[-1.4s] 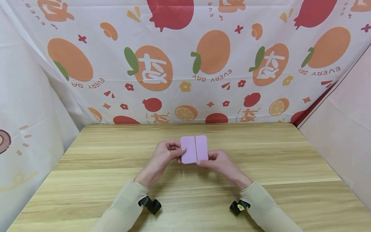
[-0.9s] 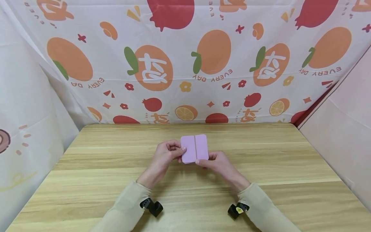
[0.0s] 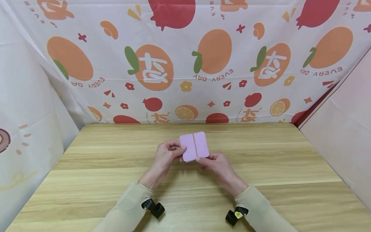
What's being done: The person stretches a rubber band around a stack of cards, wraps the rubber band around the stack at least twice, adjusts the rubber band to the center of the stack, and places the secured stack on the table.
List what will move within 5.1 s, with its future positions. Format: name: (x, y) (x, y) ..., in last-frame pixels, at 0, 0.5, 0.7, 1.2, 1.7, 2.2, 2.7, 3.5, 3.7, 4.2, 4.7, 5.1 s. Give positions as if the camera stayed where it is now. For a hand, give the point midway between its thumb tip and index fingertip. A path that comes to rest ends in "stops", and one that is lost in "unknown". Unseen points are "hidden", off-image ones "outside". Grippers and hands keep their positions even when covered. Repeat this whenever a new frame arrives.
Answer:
pink card stack with rubber band: (194, 146) (194, 146) (193, 147) (195, 151) (197, 153) (197, 154) (196, 154) (196, 155) (196, 156) (197, 156) (196, 159) (195, 161)
left hand: (174, 149) (175, 148) (174, 149) (176, 152) (179, 154) (179, 153) (179, 149) (181, 158) (181, 160) (180, 161) (179, 165) (178, 167)
right hand: (187, 160) (187, 160) (188, 158) (191, 150) (192, 155) (192, 158) (192, 158) (191, 158) (192, 159) (192, 159) (191, 162) (189, 164)

